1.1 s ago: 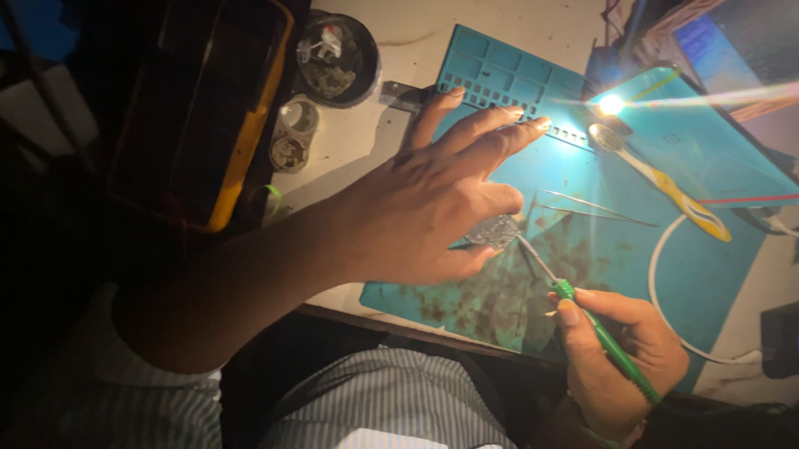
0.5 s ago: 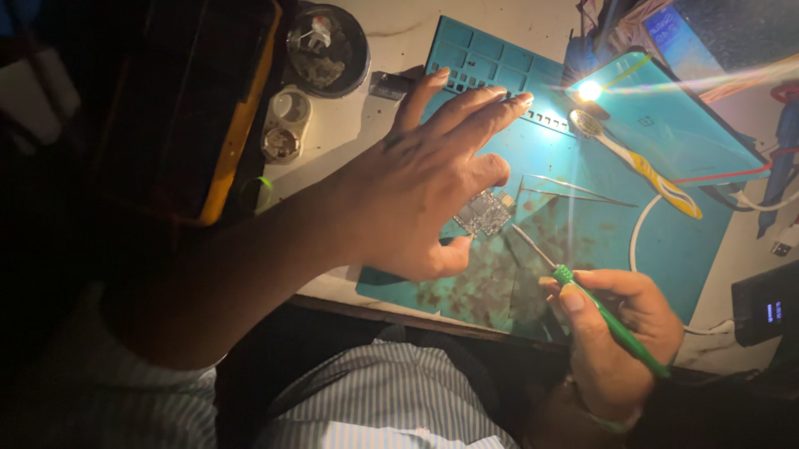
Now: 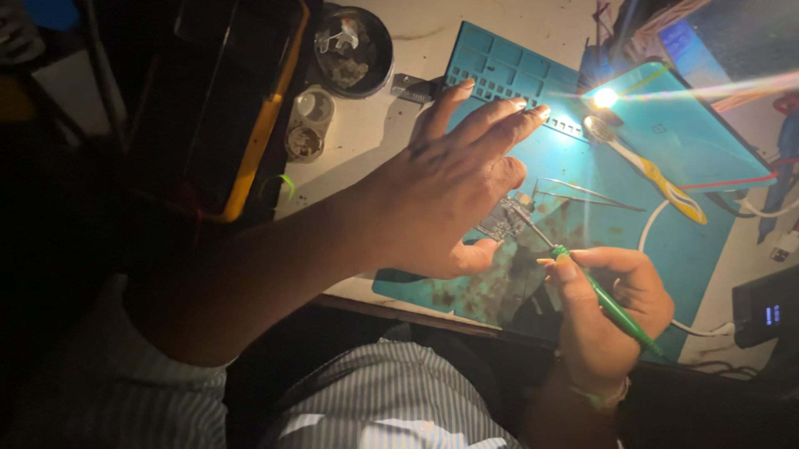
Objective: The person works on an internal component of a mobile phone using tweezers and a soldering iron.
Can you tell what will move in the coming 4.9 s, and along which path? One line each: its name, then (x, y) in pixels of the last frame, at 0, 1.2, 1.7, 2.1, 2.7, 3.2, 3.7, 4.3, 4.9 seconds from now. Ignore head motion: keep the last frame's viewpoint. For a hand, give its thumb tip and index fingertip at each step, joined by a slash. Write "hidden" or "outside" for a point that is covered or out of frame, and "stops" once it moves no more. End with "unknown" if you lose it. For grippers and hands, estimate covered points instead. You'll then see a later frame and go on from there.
green soldering iron: (589, 281) (587, 273) (588, 274) (587, 272) (579, 272) (579, 270) (572, 273) stops
left hand: (491, 251)/(506, 176) (493, 250)/(514, 186) (492, 251)/(513, 185) (492, 248)/(516, 185) (493, 248)/(510, 190) stops
right hand: (564, 262)/(580, 255) (562, 255)/(575, 249) (560, 256)/(574, 249) (558, 255)/(573, 247) (550, 257)/(567, 247) (549, 256)/(565, 244) (544, 258)/(560, 245) stops

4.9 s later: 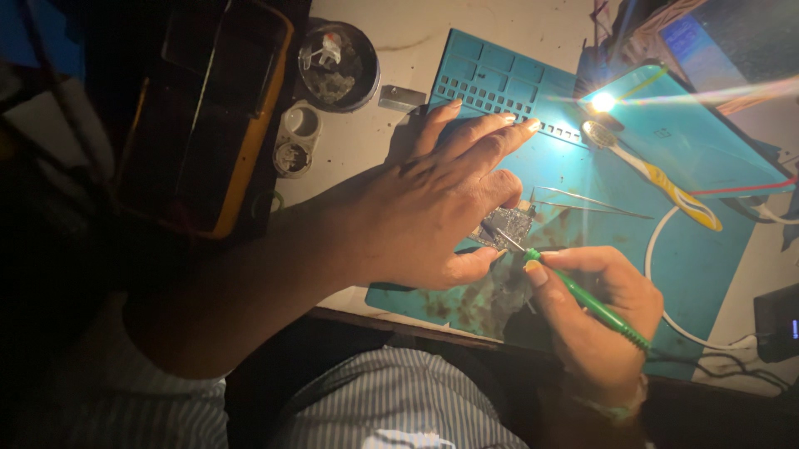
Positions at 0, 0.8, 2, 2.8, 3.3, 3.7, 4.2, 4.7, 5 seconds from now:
green soldering iron: (568, 284) (593, 277) (577, 270) (580, 270) (581, 269) (582, 270) (586, 268) (592, 268) (588, 274)
right hand: (539, 271)/(550, 256) (556, 265)/(569, 256) (537, 250)/(555, 245) (539, 253)/(558, 247) (540, 254)/(558, 250) (539, 252)/(558, 247) (543, 249)/(562, 244) (544, 252)/(563, 247) (548, 252)/(570, 245)

